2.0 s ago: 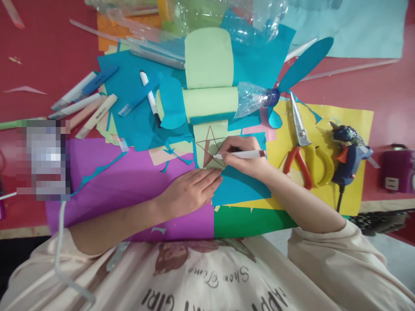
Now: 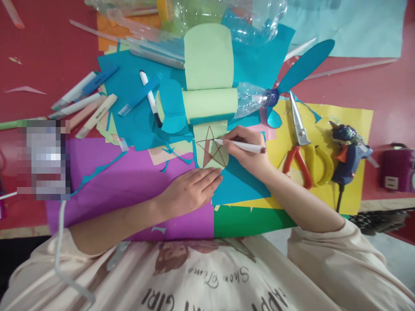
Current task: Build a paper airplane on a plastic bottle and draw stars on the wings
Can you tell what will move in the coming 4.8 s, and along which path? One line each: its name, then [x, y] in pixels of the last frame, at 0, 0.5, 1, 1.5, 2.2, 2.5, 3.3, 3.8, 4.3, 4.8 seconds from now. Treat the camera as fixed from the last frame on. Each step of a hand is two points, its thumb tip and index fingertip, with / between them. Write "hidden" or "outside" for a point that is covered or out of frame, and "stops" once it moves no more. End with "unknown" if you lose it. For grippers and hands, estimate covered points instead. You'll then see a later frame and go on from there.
right hand: [222, 141]/[224, 146] [222, 144]/[223, 147] [220, 147]/[221, 153] [220, 148]/[222, 153] [221, 147]/[222, 152] [220, 151]/[222, 157] [222, 135]/[228, 144] [224, 134]/[230, 144] [224, 146]/[230, 157] [218, 148]/[225, 157]

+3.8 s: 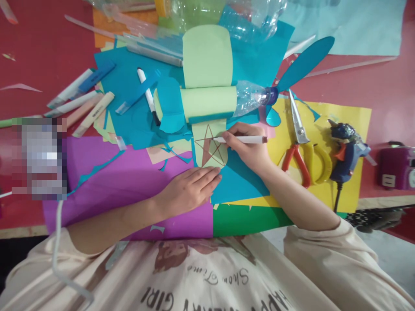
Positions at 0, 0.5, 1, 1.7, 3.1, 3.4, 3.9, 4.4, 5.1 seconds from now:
white marker with brown end: [241, 139] [242, 150] [237, 151] [238, 149] [241, 144] stops
right hand: [223, 133]/[229, 143] [223, 145]/[228, 156] [217, 147]/[223, 156] [219, 146]/[224, 154] [221, 137]/[225, 146] [221, 138]/[224, 146] [221, 136]/[225, 145] [221, 143]/[227, 152] [223, 138]/[227, 148]

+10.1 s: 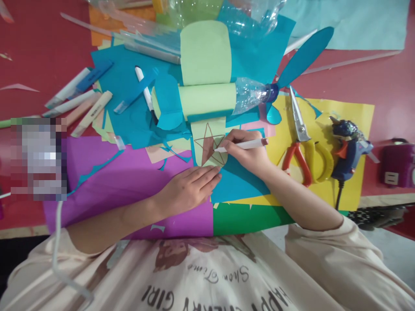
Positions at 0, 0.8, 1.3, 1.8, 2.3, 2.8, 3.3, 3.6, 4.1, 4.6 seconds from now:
white marker with brown end: [241, 145] [244, 142] [243, 143] [244, 142] [246, 142] [243, 147] [243, 145] [246, 143] [251, 136] [242, 139]
right hand: [225, 142]/[231, 152] [227, 137]/[229, 146] [226, 138]/[231, 147] [228, 137]/[231, 146] [229, 138]/[233, 146] [226, 142]/[232, 153] [226, 142]/[233, 152] [230, 139]/[234, 149] [230, 128]/[231, 136] [229, 133]/[224, 136]

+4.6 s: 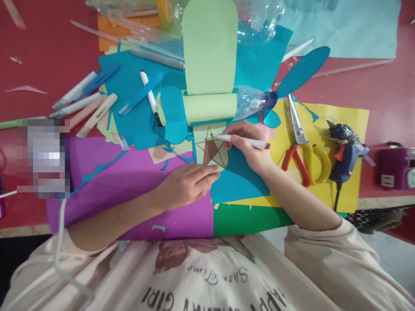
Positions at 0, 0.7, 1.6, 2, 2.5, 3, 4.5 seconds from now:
left hand: [209, 182]/[218, 174] [197, 157]/[200, 136] stops
right hand: [230, 135]/[225, 138] [224, 137]/[225, 135] [223, 138]/[224, 137] [222, 138]/[224, 138] [222, 138]/[223, 138] [222, 139]/[224, 141] [224, 135]/[226, 138]

